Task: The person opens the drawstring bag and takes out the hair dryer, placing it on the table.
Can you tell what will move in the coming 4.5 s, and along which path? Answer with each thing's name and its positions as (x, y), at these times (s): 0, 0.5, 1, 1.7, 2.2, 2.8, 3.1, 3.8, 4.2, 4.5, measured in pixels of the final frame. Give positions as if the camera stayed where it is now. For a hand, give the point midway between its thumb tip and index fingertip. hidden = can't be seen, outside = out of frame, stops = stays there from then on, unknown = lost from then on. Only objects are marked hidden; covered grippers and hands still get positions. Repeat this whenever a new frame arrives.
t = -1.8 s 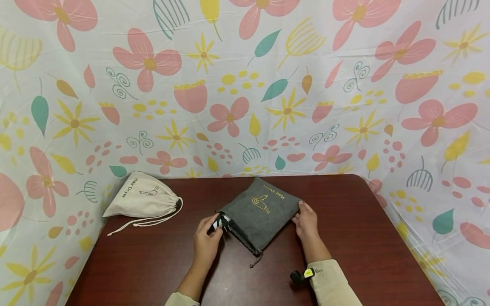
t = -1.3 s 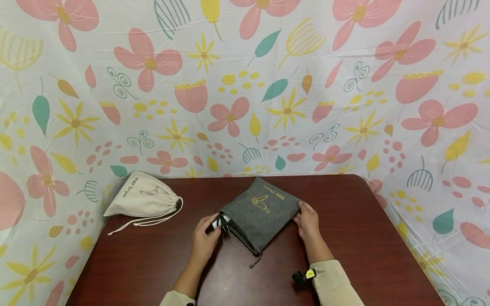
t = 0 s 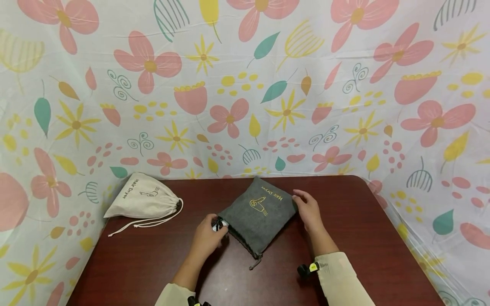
gray drawstring bag: (258, 214) (257, 215) (259, 218) (260, 219) (260, 218) (262, 216) (263, 215) (267, 213) stops
white hair dryer with black cord: (220, 224) (222, 225) (220, 226) (218, 227) (218, 226) (221, 224) (221, 223) (225, 220) stops
right hand: (302, 193) (295, 194) (296, 196) (294, 200) (296, 199) (300, 198) (300, 198) (305, 197) stops

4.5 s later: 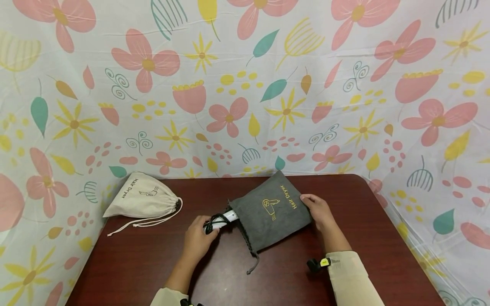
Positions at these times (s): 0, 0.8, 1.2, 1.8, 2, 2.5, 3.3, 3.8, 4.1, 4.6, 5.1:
gray drawstring bag: (270, 212) (272, 211) (273, 211) (275, 211) (276, 211) (277, 211) (280, 211) stops
white hair dryer with black cord: (227, 218) (231, 216) (232, 216) (235, 216) (236, 216) (238, 218) (243, 221) (245, 223) (246, 225) stops
right hand: (308, 196) (310, 196) (312, 196) (313, 196) (313, 195) (314, 196) (316, 194) stops

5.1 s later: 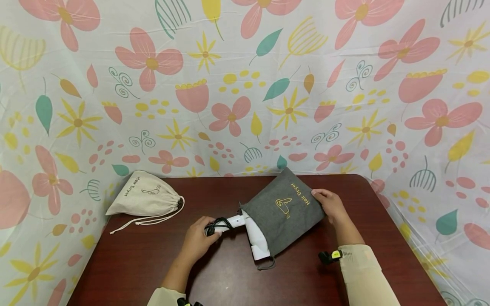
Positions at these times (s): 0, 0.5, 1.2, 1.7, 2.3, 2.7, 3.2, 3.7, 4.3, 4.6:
gray drawstring bag: (283, 211) (283, 212) (281, 216) (281, 221) (283, 221) (284, 222) hidden hidden (285, 222) (285, 222)
right hand: (320, 191) (320, 191) (316, 198) (290, 198) (286, 203) (286, 204) unknown

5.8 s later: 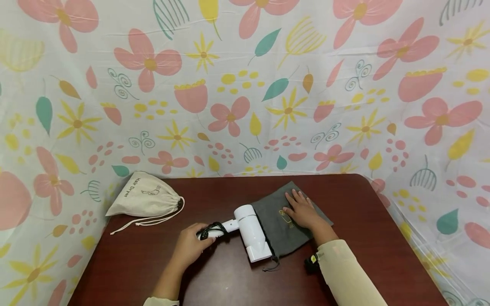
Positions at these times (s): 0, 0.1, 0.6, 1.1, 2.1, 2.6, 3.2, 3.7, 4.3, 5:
white hair dryer with black cord: (246, 227) (245, 227) (243, 223) (239, 219) (229, 208) (222, 203) stops
left hand: (221, 234) (220, 234) (218, 232) (214, 229) (206, 224) (201, 221) stops
right hand: (294, 201) (293, 201) (297, 203) (302, 206) (328, 214) (334, 219) (338, 224) (346, 223) (333, 219) (294, 226)

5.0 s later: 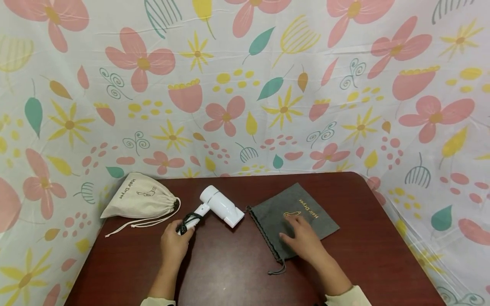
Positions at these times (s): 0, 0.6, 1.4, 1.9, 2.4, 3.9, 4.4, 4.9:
gray drawstring bag: (292, 221) (294, 220) (310, 215) (318, 210) (326, 208) (341, 206) (340, 205) (341, 202)
white hair dryer with black cord: (215, 205) (216, 205) (215, 201) (213, 198) (212, 196) (208, 193) (206, 192) (205, 188)
left hand: (196, 225) (198, 225) (197, 221) (200, 218) (201, 217) (201, 217) (204, 216) (206, 212)
right hand: (291, 225) (280, 237) (304, 235) (318, 234) (334, 230) (341, 222) (342, 221) (345, 218)

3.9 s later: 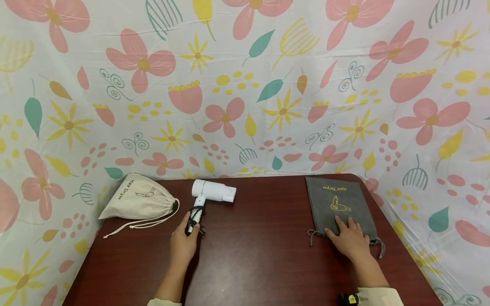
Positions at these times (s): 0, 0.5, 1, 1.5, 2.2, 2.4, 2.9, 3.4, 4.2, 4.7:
white hair dryer with black cord: (207, 194) (205, 193) (204, 189) (203, 187) stops
left hand: (200, 218) (203, 217) (205, 213) (204, 210) (204, 206) (204, 206) (203, 205) (194, 205) (185, 202) (183, 202)

